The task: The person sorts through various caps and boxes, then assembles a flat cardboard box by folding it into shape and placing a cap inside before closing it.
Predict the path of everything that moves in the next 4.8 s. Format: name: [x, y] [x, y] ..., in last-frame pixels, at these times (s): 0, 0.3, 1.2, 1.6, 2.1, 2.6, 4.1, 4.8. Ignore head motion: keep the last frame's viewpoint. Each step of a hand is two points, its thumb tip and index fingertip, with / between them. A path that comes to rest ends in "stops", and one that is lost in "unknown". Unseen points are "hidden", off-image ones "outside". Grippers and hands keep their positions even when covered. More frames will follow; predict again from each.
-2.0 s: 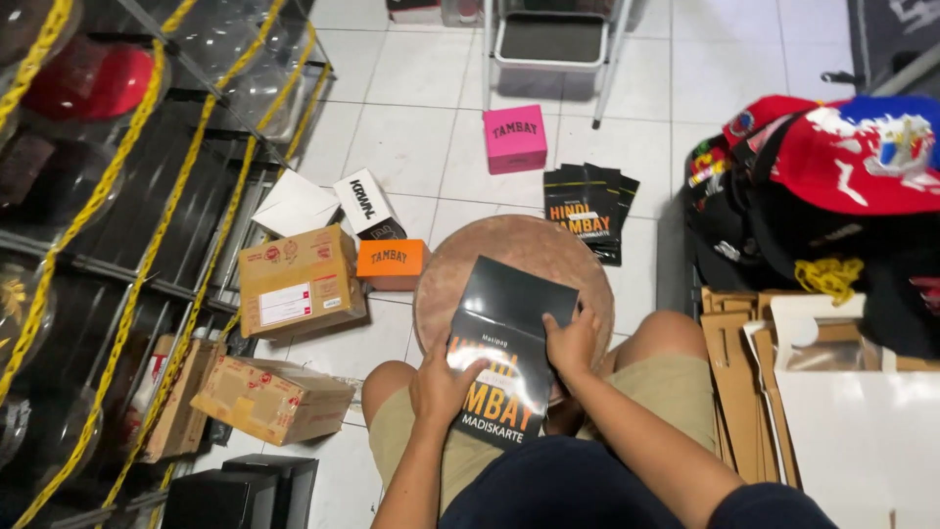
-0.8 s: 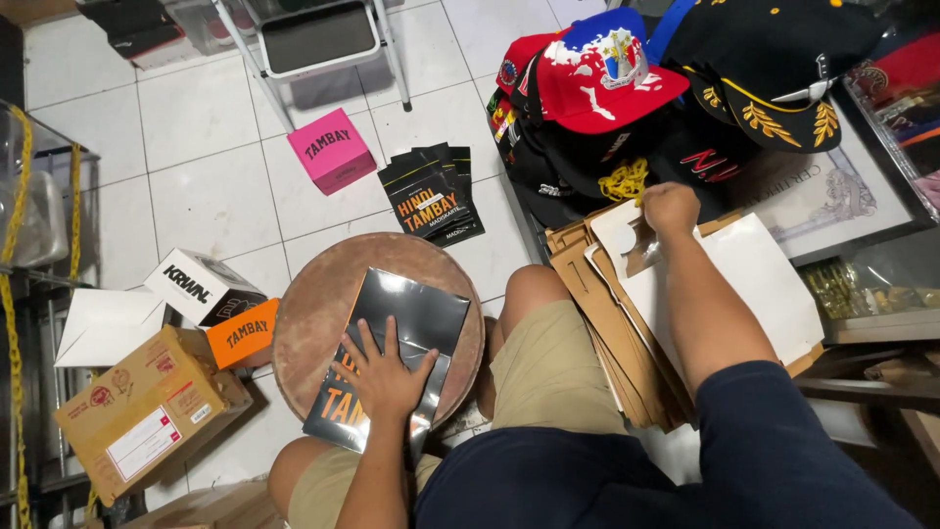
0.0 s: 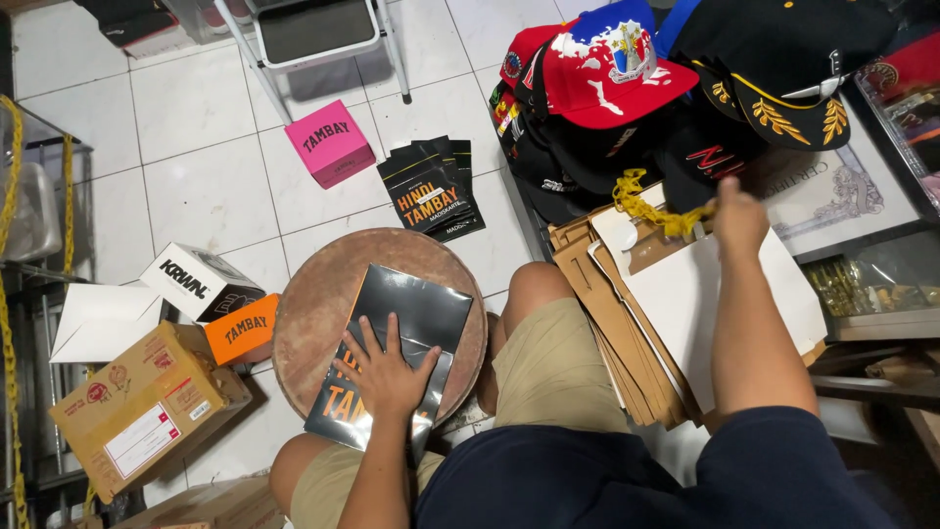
bunch of yellow cords: [658, 210] [634, 196] [665, 215] [474, 280] [405, 350] [406, 352] [643, 200] [643, 200]
single yellow elastic band: hidden hidden hidden hidden hidden hidden [398, 358] [444, 303]
left hand: [438, 348]/[390, 318] [441, 349]/[392, 317] [436, 348]/[388, 317] [397, 342]/[380, 321] [390, 346]/[384, 337] [344, 349]/[348, 353] [391, 363]/[390, 367] [410, 349]/[383, 340]
right hand: [734, 178]/[709, 209] [657, 198]/[659, 192] [679, 184]/[682, 185] [467, 234]/[455, 249] [387, 318]/[390, 321] [404, 317]/[401, 311] [403, 364]/[404, 359] [447, 309]/[443, 294]

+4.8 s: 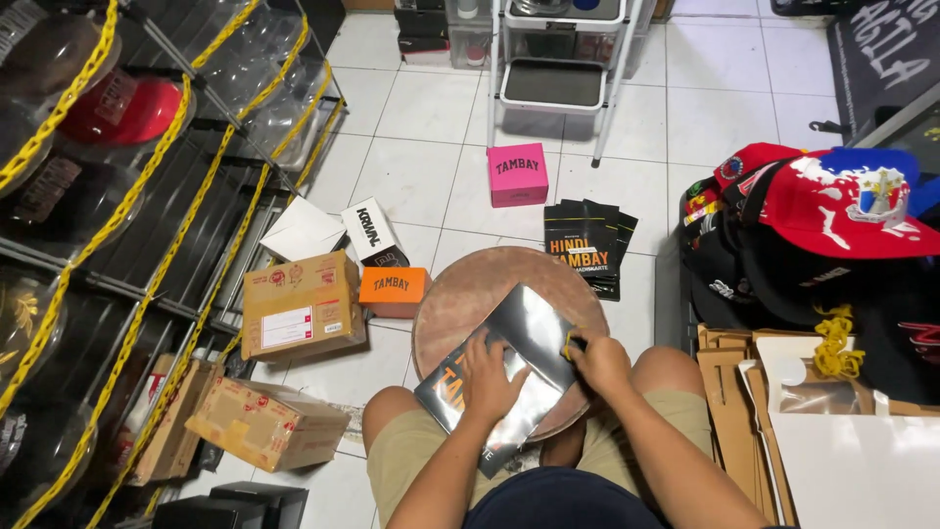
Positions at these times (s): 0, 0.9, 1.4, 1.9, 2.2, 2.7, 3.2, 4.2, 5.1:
black Hindi Tambay flat packaging bundle: [502, 375] [490, 374] [489, 373] [480, 379] [498, 380] [522, 372] [525, 351] [507, 312] [600, 192]
single yellow elastic band: [568, 347] [565, 377] [565, 337] [581, 367] [562, 373] [525, 328] [538, 298] [498, 247] [602, 144]
left hand: [527, 369]/[506, 350] [530, 349]/[501, 313] [544, 358]/[550, 343] [561, 385]/[586, 365] [547, 394]/[560, 385] [501, 339]/[474, 310] [475, 320]/[475, 316] [487, 350]/[467, 333] [529, 401]/[490, 338]
right hand: [570, 353]/[571, 338] [568, 392]/[570, 383] [565, 370]/[573, 331] [576, 396]/[585, 371] [606, 406]/[603, 382] [656, 335]/[645, 314] [577, 326]/[573, 326] [571, 331]/[575, 333] [645, 226]/[649, 220]

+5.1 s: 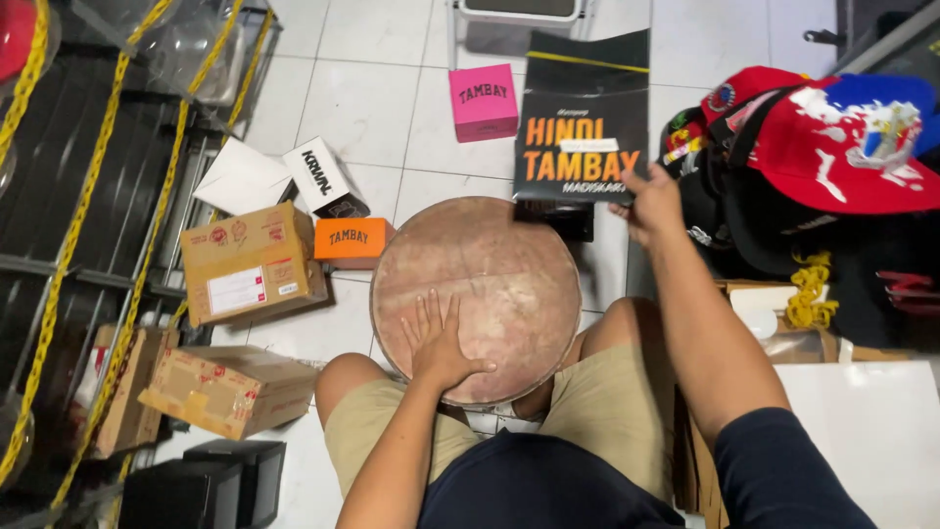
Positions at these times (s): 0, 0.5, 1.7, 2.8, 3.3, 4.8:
black Hindi Tambay flat packaging bundle: [583, 121] [495, 200] stops
single yellow elastic band: [587, 62] [513, 170] stops
brown Kilobox Small carton with white label: [253, 264] [253, 264] [253, 264] [190, 312] [178, 295] [167, 366]
flame-print Kasolid cap box with white interior: hidden hidden hidden [210, 223] [210, 223] [227, 203]
left hand: [496, 366]/[454, 298] [491, 364]/[451, 289] [238, 299]/[247, 325] [244, 312]/[190, 351] [236, 289]/[206, 331] [267, 249]/[235, 246]
right hand: [627, 169]/[632, 162] [623, 201]/[643, 196] [432, 273]/[441, 245] [440, 269]/[447, 238] [437, 261]/[444, 231] [490, 256]/[501, 225]

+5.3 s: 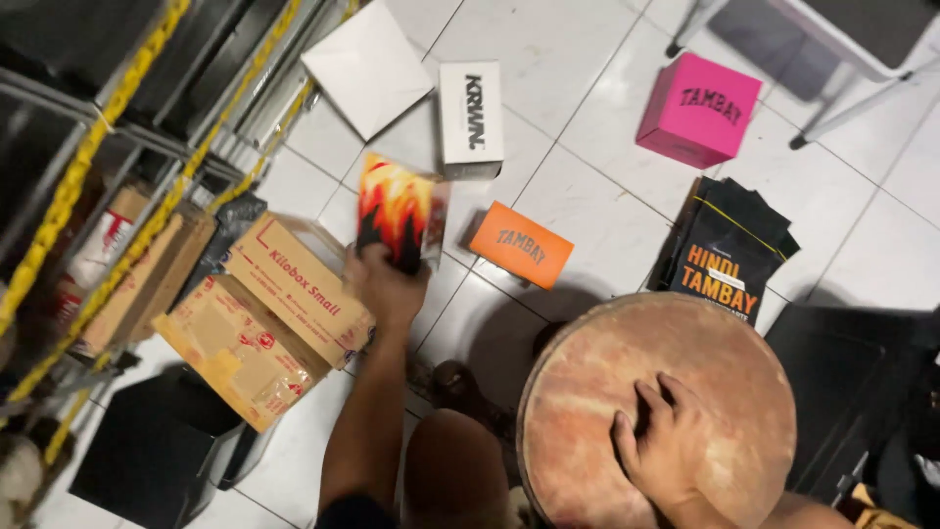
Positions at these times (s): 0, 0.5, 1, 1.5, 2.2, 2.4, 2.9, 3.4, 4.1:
flame-print Kasolid cap box with white interior: [399, 213] outside outside outside outside outside outside outside [534, 430]
left hand: [426, 263]/[388, 253] outside/[468, 454] [496, 446]/[471, 409] outside [411, 417]/[348, 361] [419, 427]/[380, 372] [497, 512]/[441, 463] [501, 499]/[468, 454] [474, 438]/[446, 407]
right hand: [618, 415]/[643, 384] [748, 522]/[726, 486] outside/[639, 525] outside outside outside outside outside/[615, 522] outside

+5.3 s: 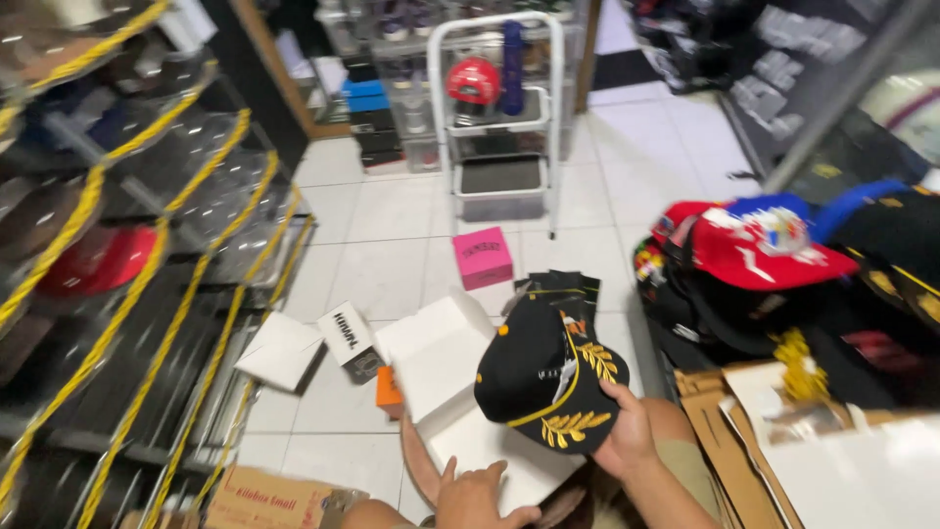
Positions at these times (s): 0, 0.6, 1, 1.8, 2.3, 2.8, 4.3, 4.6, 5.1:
flame-print Kasolid cap box with white interior: [477, 426] [468, 432] [472, 430] [426, 374] stops
black cap with gold laurels and orange underbrim: [546, 376] [765, 274] [591, 348] [520, 404] [517, 419] [518, 421] [502, 411] [503, 407] [515, 409]
left hand: [541, 513]/[498, 466] [496, 525]/[501, 524] [526, 492]/[512, 448] [524, 448]/[519, 407] [441, 388]/[439, 387] [453, 384]/[447, 391] [493, 454]/[480, 429] [492, 450]/[482, 426] [503, 454]/[492, 422]
right hand: [605, 385]/[580, 374] [807, 331]/[796, 307] [647, 385]/[655, 381] [551, 479]/[544, 455] [555, 494]/[553, 472] [547, 494]/[546, 470] [558, 436]/[544, 410] [556, 438]/[544, 413] [557, 447]/[547, 418]

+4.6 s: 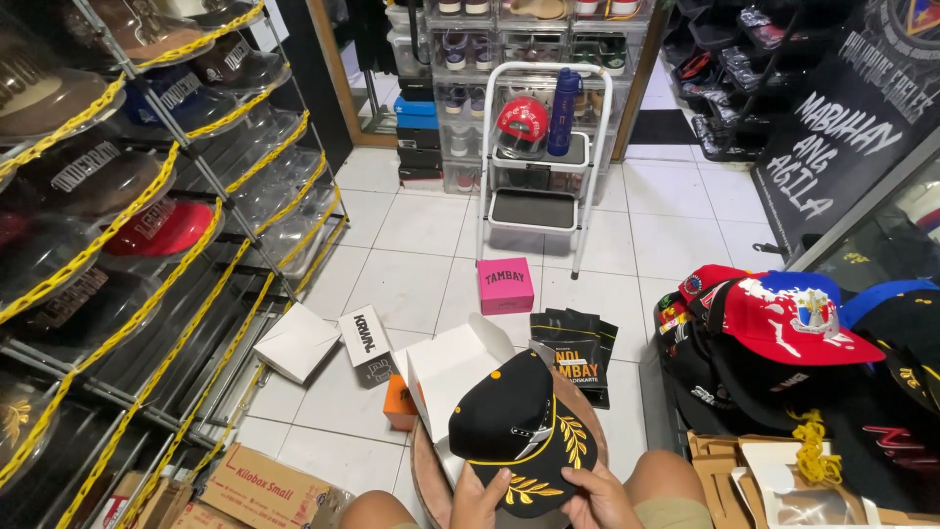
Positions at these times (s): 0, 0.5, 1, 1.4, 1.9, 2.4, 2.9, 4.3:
flame-print Kasolid cap box with white interior: [452, 382] [452, 382] [489, 451] [479, 453] [477, 447] [475, 446] [477, 446] [463, 437]
black cap with gold laurels and orange underbrim: [520, 432] [533, 436] [643, 373] [802, 320] [817, 332] [803, 327] [797, 325] outside
left hand: [506, 472]/[497, 447] [517, 478]/[508, 445] outside outside outside outside outside outside
right hand: [569, 473]/[558, 447] [570, 482]/[562, 452] [673, 434]/[672, 417] [841, 371]/[831, 352] [857, 381]/[937, 383] [752, 396]/[770, 365] [780, 380]/[775, 357] outside

